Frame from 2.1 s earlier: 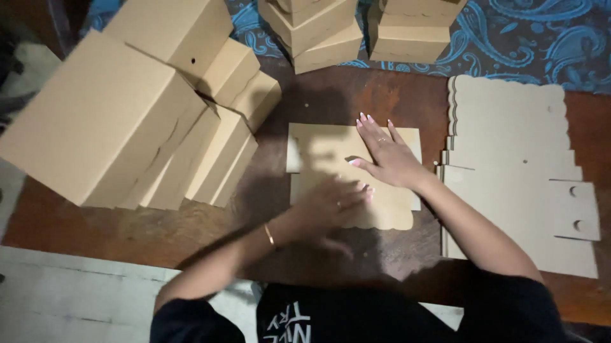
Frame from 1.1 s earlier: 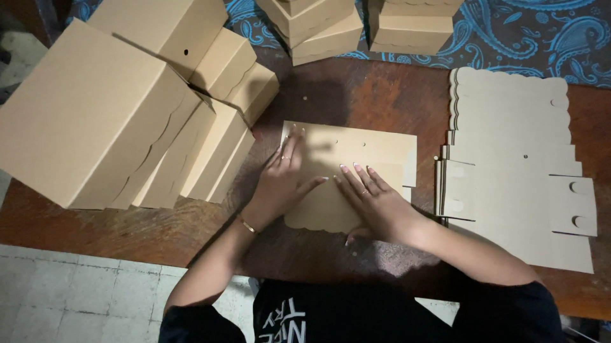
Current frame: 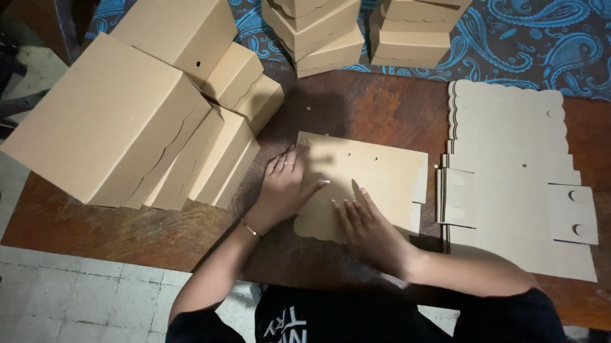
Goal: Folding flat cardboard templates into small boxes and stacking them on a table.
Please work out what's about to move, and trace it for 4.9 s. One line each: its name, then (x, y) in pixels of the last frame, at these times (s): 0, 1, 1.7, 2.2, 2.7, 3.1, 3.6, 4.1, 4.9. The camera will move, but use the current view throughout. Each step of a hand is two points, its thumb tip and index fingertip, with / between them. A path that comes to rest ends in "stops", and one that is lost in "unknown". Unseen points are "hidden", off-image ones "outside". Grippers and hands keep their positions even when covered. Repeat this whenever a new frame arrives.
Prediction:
scalloped cardboard box template: (359, 185) (359, 185) (370, 163) (369, 135) (354, 149) stops
left hand: (327, 183)/(308, 145) (312, 177)/(299, 143) (319, 173)/(310, 137) (340, 244)/(350, 194) (337, 207)/(335, 203) (332, 198)/(329, 181) (343, 222)/(342, 207) (342, 219)/(342, 207) (332, 218)/(334, 194)
right hand: (343, 246)/(333, 207) (352, 247)/(337, 206) (437, 129)/(458, 128) (371, 216)/(374, 183) (381, 217)/(399, 221) (376, 209)/(393, 172) (366, 224)/(375, 218) (360, 230)/(370, 219) (387, 192)/(386, 184)

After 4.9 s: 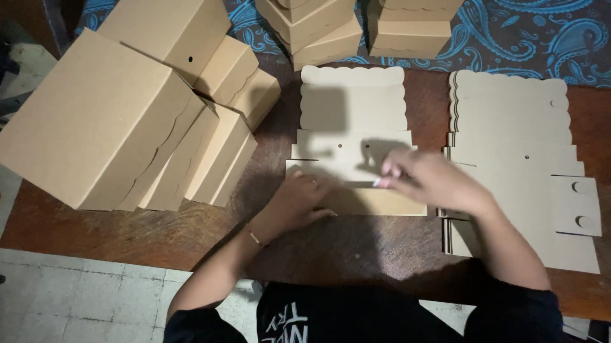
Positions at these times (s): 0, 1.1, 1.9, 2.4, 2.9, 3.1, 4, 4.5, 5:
scalloped cardboard box template: (354, 145) (368, 145) (363, 139) (357, 142) stops
left hand: (333, 214)/(334, 189) (378, 78)/(378, 92) (372, 86)/(369, 84) (387, 92)/(377, 87) (383, 89)/(368, 83) (380, 87)/(368, 89) (386, 97)/(378, 96) (384, 90)/(378, 92) (383, 90)/(381, 87)
right hand: (388, 187)/(387, 179) (410, 100)/(395, 84) (416, 88)/(427, 90) (419, 78)/(427, 83) (415, 82)/(420, 90) (405, 86)/(413, 97) (403, 87)/(413, 103) stops

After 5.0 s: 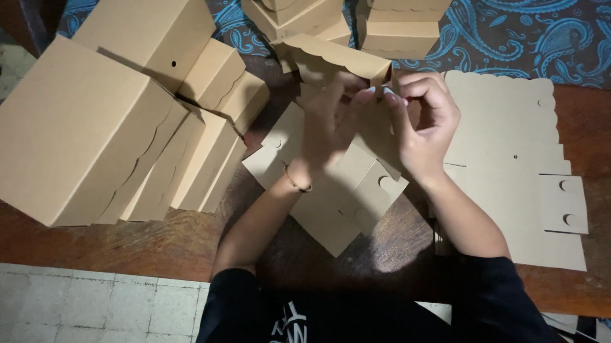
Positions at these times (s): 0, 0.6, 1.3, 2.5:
scalloped cardboard box template: (347, 150) (331, 144) (323, 151) (358, 118)
left hand: (370, 93)/(369, 90) (368, 96)/(371, 89) (364, 113)/(363, 106) (402, 116)/(404, 99)
right hand: (390, 90)/(398, 104) (397, 91)/(403, 102) (396, 104)/(401, 111) (465, 68)/(460, 74)

